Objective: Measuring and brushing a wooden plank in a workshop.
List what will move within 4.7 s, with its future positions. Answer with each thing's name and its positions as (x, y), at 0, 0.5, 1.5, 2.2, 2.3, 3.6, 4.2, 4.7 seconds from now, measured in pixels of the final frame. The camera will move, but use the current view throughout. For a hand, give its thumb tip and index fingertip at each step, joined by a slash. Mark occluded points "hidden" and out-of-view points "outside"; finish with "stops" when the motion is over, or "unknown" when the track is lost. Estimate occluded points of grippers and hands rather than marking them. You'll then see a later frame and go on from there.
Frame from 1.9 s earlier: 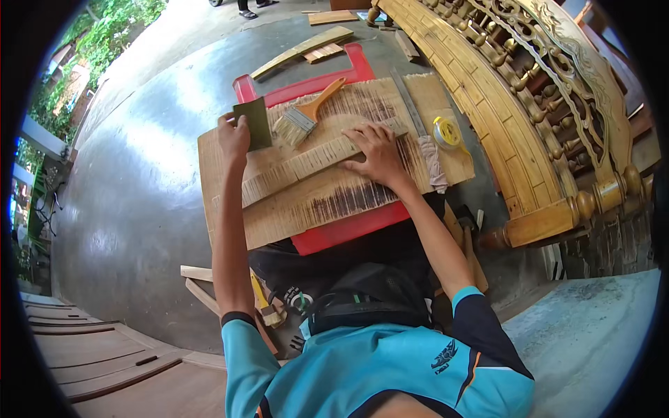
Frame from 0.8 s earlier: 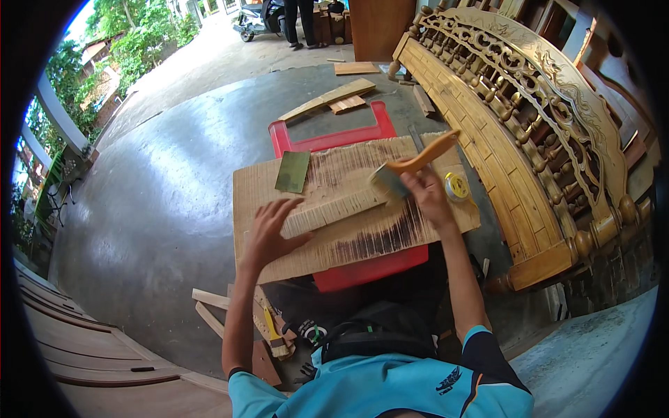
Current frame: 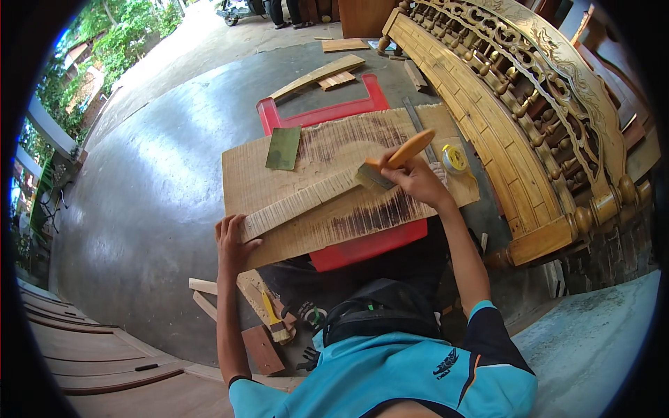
paintbrush with orange handle: (389, 164) (365, 180) (393, 148) (348, 143) (340, 147) (230, 194) (207, 189) (225, 195)
curved wooden plank with saw marks: (324, 191) (324, 191) (324, 191) (315, 181) (315, 181) (322, 179) stops
left hand: (260, 242)/(242, 215) (268, 237)/(242, 212) (290, 349)/(270, 266) (212, 207)/(225, 197) (210, 210)/(225, 199) (211, 216)/(221, 190) (215, 208)/(217, 189) (218, 204)/(225, 186)
right hand: (385, 167)/(378, 157) (379, 177)/(368, 165) (389, 157)/(382, 149) (341, 154)/(340, 146) (333, 163)/(332, 155) (233, 207)/(222, 201) (221, 206)/(209, 197) (225, 215)/(220, 206)

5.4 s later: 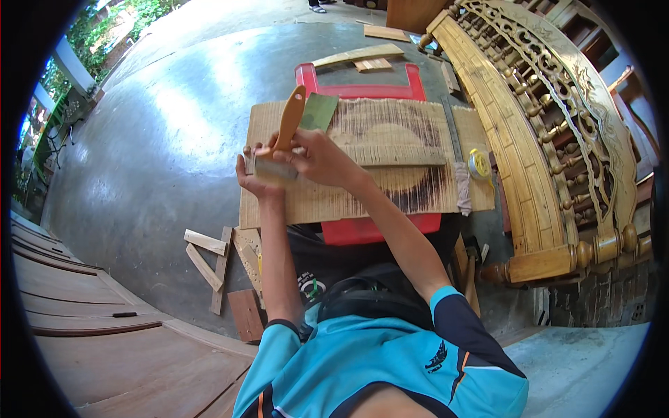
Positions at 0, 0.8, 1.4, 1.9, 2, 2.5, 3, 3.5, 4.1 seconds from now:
paintbrush with orange handle: (283, 144) (323, 120) (466, 144) (415, 144) (406, 144) (327, 153) (249, 176) (265, 165) (259, 130)
curved wooden plank with saw marks: (361, 157) (360, 156) (344, 149) (340, 147) (342, 147) (369, 145) (345, 146) (346, 137) (359, 143)
left hand: (237, 154)/(246, 153) (229, 167)/(241, 153) (229, 156)/(237, 147) (230, 158)/(247, 145) (229, 158)/(246, 147) (233, 158)/(241, 148) (234, 156)/(246, 138) (223, 170)/(240, 134) (231, 156)/(234, 137)
right hand: (282, 155)/(276, 145) (313, 135)/(314, 133) (452, 139)/(453, 134) (406, 142)/(405, 132) (398, 139)/(395, 129) (323, 150)/(315, 141) (251, 166)/(239, 163) (260, 175)/(253, 166) (263, 140)/(263, 127)

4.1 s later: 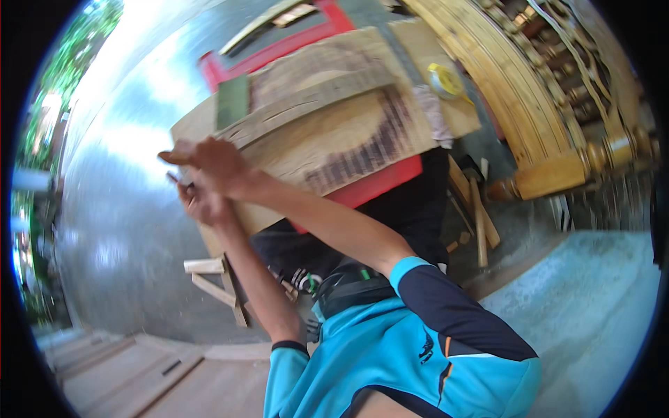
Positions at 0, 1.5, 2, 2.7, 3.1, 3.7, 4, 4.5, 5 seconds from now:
paintbrush with orange handle: (178, 159) (400, 56) (349, 81) (248, 134) (253, 144) (282, 126) (290, 136) (292, 125) (298, 134)
curved wooden plank with saw marks: (298, 106) (284, 110) (274, 142) (306, 128) (309, 122) (268, 148) (271, 149) (276, 141) (269, 144)
left hand: (176, 189)/(169, 169) (172, 188)/(170, 168) (166, 220)/(168, 191) (173, 214)/(177, 199) (177, 203)/(175, 186) (169, 200)/(175, 177) (170, 197)/(173, 180) (185, 195)/(169, 178) (184, 198)/(169, 178)
right hand: (186, 167)/(180, 154) (381, 61)/(375, 52) (325, 92)/(320, 78) (240, 150)/(240, 138) (245, 145)/(249, 143) (263, 125)/(268, 121) (274, 137)/(274, 132) (275, 128)/(279, 126) (281, 129)/(285, 124)

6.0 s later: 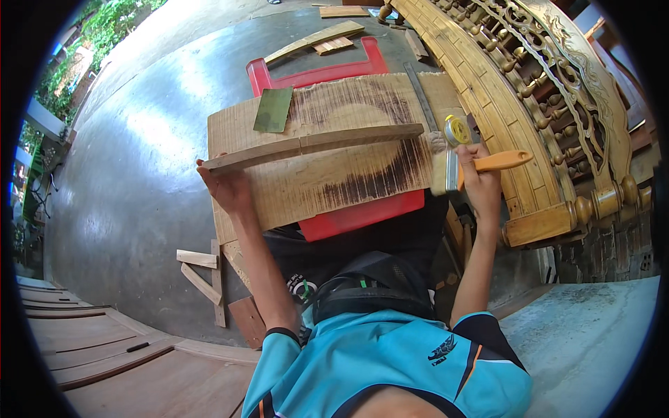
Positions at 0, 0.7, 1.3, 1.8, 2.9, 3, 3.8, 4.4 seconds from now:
paintbrush with orange handle: (473, 167) (348, 128) stops
curved wooden plank with saw marks: (311, 143) (302, 161) (320, 164) stops
left hand: (199, 171)/(202, 159) (214, 182)/(205, 173) (224, 196)/(209, 174) (217, 196)/(206, 172) (286, 286)/(263, 288) (289, 282)/(265, 279) (301, 268)/(290, 258) (262, 304)/(257, 300)
right hand: (455, 149)/(455, 153) (354, 162)/(363, 124) (414, 262)/(415, 251) (455, 252)/(468, 240) (468, 240)/(472, 231) (471, 241)/(475, 234) (460, 250)/(471, 236) (413, 265)/(423, 247)

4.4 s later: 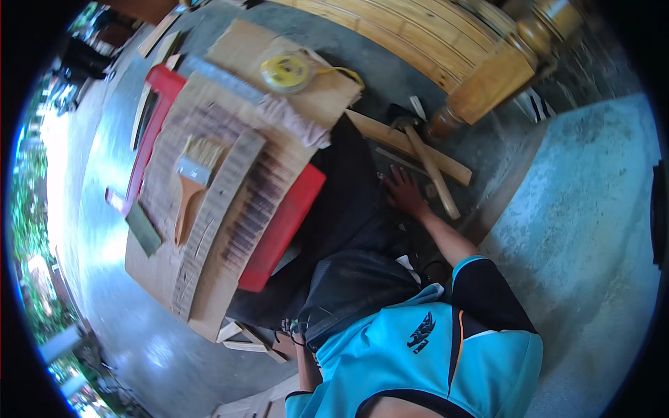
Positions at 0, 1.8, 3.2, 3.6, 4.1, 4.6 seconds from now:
yellow tape measure: (286, 72) (292, 80) (290, 110) stops
left hand: (298, 321)/(293, 319) (187, 301)/(167, 299) (167, 293)/(168, 287) (166, 295)/(166, 290) stops
right hand: (389, 196)/(385, 174) (289, 96)/(288, 63) (306, 131)/(279, 108) (304, 126)/(282, 103) stops

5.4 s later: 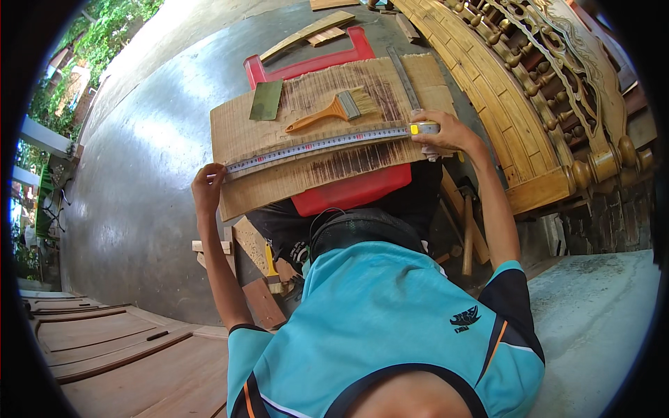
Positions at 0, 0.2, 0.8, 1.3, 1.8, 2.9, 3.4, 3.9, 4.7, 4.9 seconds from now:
yellow tape measure: (424, 129) (427, 135) (406, 156) (400, 165) (409, 167) (406, 167) (379, 186) (368, 200) (340, 153) (341, 153)
left hand: (222, 168)/(222, 166) (218, 167)/(216, 164) (307, 125)/(308, 104) (323, 147)/(312, 118) (558, 341)/(578, 334) (555, 329)/(562, 319) (323, 146)/(326, 113) (317, 112)/(315, 103) (322, 112)/(317, 111) (323, 113)/(318, 111)
right hand: (418, 140)/(416, 122) (423, 148)/(413, 122) (387, 161)/(379, 145) (388, 153)/(379, 150) (398, 160)/(390, 150) (399, 158)/(388, 147) (373, 162)/(365, 172) (357, 178)/(353, 186) (321, 150)/(330, 145) (325, 149)/(331, 147)

